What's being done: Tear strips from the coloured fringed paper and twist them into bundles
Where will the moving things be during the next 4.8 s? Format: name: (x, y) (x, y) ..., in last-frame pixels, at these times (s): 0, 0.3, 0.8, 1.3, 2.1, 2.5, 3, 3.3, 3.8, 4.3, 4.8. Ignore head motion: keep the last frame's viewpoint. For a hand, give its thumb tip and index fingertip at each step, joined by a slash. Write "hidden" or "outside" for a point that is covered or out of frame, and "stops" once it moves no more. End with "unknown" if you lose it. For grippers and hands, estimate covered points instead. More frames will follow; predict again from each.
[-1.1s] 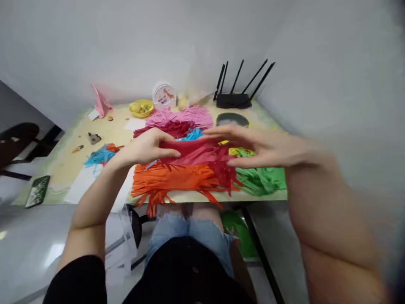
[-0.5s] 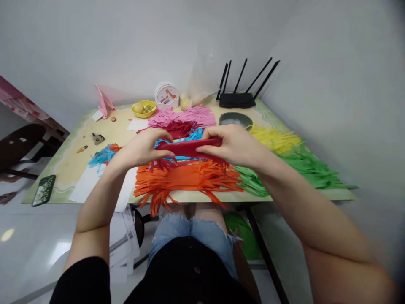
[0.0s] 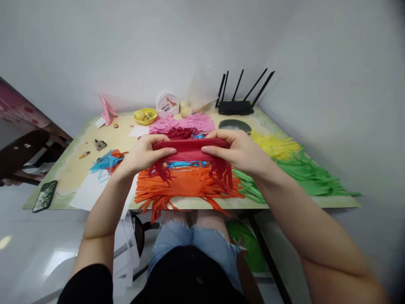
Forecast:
dark red fringed paper sheet: (189, 149) (189, 151) (185, 150) (184, 152) (183, 159) (185, 153) (182, 154) (186, 156) (185, 153) (182, 156) (186, 162)
left hand: (178, 151)/(173, 153) (168, 153)/(173, 151) (163, 150)/(160, 154) (168, 155)/(158, 153) (177, 158)/(176, 164) (169, 155)/(177, 153) (170, 155)/(169, 153) (178, 158)/(176, 160) (174, 154)/(181, 150) (171, 159)/(174, 163) (182, 164)/(183, 169)
right hand: (200, 150)/(204, 152) (207, 152)/(201, 149) (206, 154)/(207, 152) (199, 151)/(207, 154) (191, 160)/(193, 163) (198, 155)/(194, 155) (200, 159)/(191, 163) (204, 160)/(193, 164) (195, 153)/(188, 151) (201, 158)/(189, 159) (199, 169)/(186, 174)

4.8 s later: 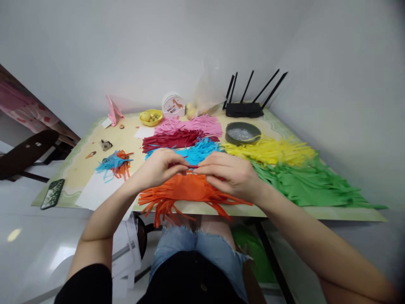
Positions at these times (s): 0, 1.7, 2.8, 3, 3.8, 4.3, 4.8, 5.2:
dark red fringed paper sheet: (192, 167) hidden (196, 159) (194, 165) (187, 176) (188, 182) (189, 181) (185, 180)
right hand: (205, 175)/(192, 179) (234, 133)/(240, 131) (210, 138)/(207, 140) (203, 145)/(201, 146) (190, 155)/(190, 155) (189, 158)/(190, 159) (195, 157)/(196, 161) (210, 142)/(210, 145)

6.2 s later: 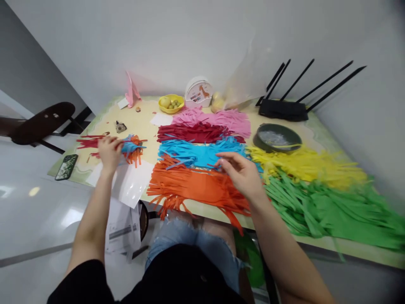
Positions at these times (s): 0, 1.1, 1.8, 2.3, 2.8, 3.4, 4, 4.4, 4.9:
dark red fringed paper sheet: (95, 142) (123, 147) stops
pink fringed paper sheet: hidden (211, 112) (209, 110) (183, 75) (208, 117) (242, 158) (257, 169) (259, 172) (241, 171)
left hand: (121, 144)/(122, 143) (201, 118)/(200, 119) (199, 106)/(200, 105) (164, 57)/(166, 54) (194, 116)/(198, 112) (204, 146)/(215, 143) (212, 179)/(237, 155) (235, 171)/(211, 171) (219, 171)/(209, 161)
right hand: (220, 161)/(216, 158) (220, 113)/(218, 115) (200, 125)/(201, 120) unknown

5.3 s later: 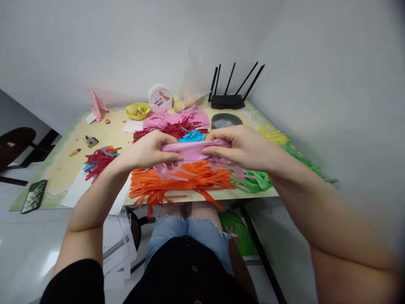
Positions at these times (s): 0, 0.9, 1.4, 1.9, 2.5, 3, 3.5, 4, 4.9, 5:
pink fringed paper sheet: (192, 152) (187, 147) (189, 149) (189, 148) (187, 149) (188, 147) (182, 158) (193, 156) (150, 123) (155, 131)
left hand: (185, 159)/(178, 161) (172, 151)/(172, 154) (180, 151)/(180, 155) (173, 152)/(179, 154) (177, 153)/(176, 151) (172, 153)/(177, 151) (173, 156)/(177, 157) (173, 153)/(181, 152) (139, 112)/(140, 115) (139, 117)/(141, 121)
right hand: (203, 151)/(209, 156) (206, 151)/(200, 159) (200, 152)/(195, 150) (204, 149)/(199, 151) (205, 152)/(194, 147) (203, 149)/(200, 149) (201, 158)/(190, 166) (187, 154)/(182, 154) (210, 109)/(206, 110) (218, 111)/(218, 113)

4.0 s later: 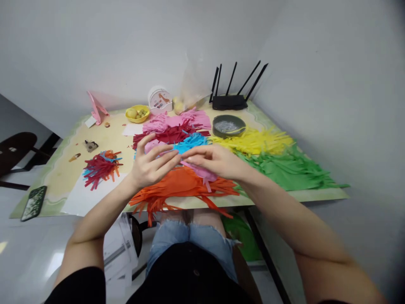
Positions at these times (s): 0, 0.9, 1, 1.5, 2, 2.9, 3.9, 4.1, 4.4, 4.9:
pink fringed paper sheet: (193, 166) (138, 142) (143, 151) (160, 168) (167, 167) (182, 183) stops
left hand: (172, 162)/(181, 162) (135, 121)/(137, 123) (136, 125)/(138, 129) (168, 139)/(164, 142) (179, 139)/(175, 143) (184, 155)/(184, 156) (185, 160)/(186, 163) (188, 160)/(187, 162) (190, 163)/(186, 164) (185, 165)/(183, 164)
right hand: (187, 166)/(182, 163) (210, 112)/(207, 113) (219, 114)/(219, 116) (221, 124)/(222, 124) (210, 121)/(211, 122) (187, 156)/(185, 155) (184, 159)/(186, 158) (187, 157)/(189, 159) (187, 158)/(188, 160) (185, 161)/(186, 163)

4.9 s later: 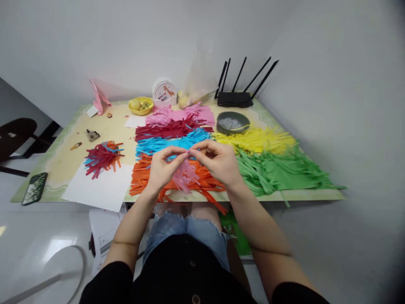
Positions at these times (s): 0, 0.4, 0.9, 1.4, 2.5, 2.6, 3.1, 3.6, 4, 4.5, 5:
pink fringed paper sheet: (185, 173) (176, 175) (99, 179) (97, 166) stops
yellow fringed paper sheet: hidden hidden hidden hidden (266, 130) (266, 130) (262, 127) (247, 102) (205, 62) (201, 156) (224, 118)
left hand: (190, 155)/(187, 155) (179, 160)/(174, 160) (99, 160)/(101, 159) (182, 135)/(181, 135) (259, 136)/(254, 133) (260, 135)/(255, 132) (256, 123)/(255, 124) (238, 80)/(239, 82) (190, 57)/(189, 58) (215, 141)/(202, 141) (186, 111)/(177, 117)
right hand: (190, 152)/(190, 154) (178, 150)/(180, 154) (176, 171)/(174, 170) (282, 163)/(274, 161) (282, 152)/(273, 148) (274, 145)/(267, 144) (265, 139)/(261, 139) (253, 147)/(257, 145) (261, 141)/(260, 143) (208, 143)/(205, 135) (271, 102)/(265, 106)

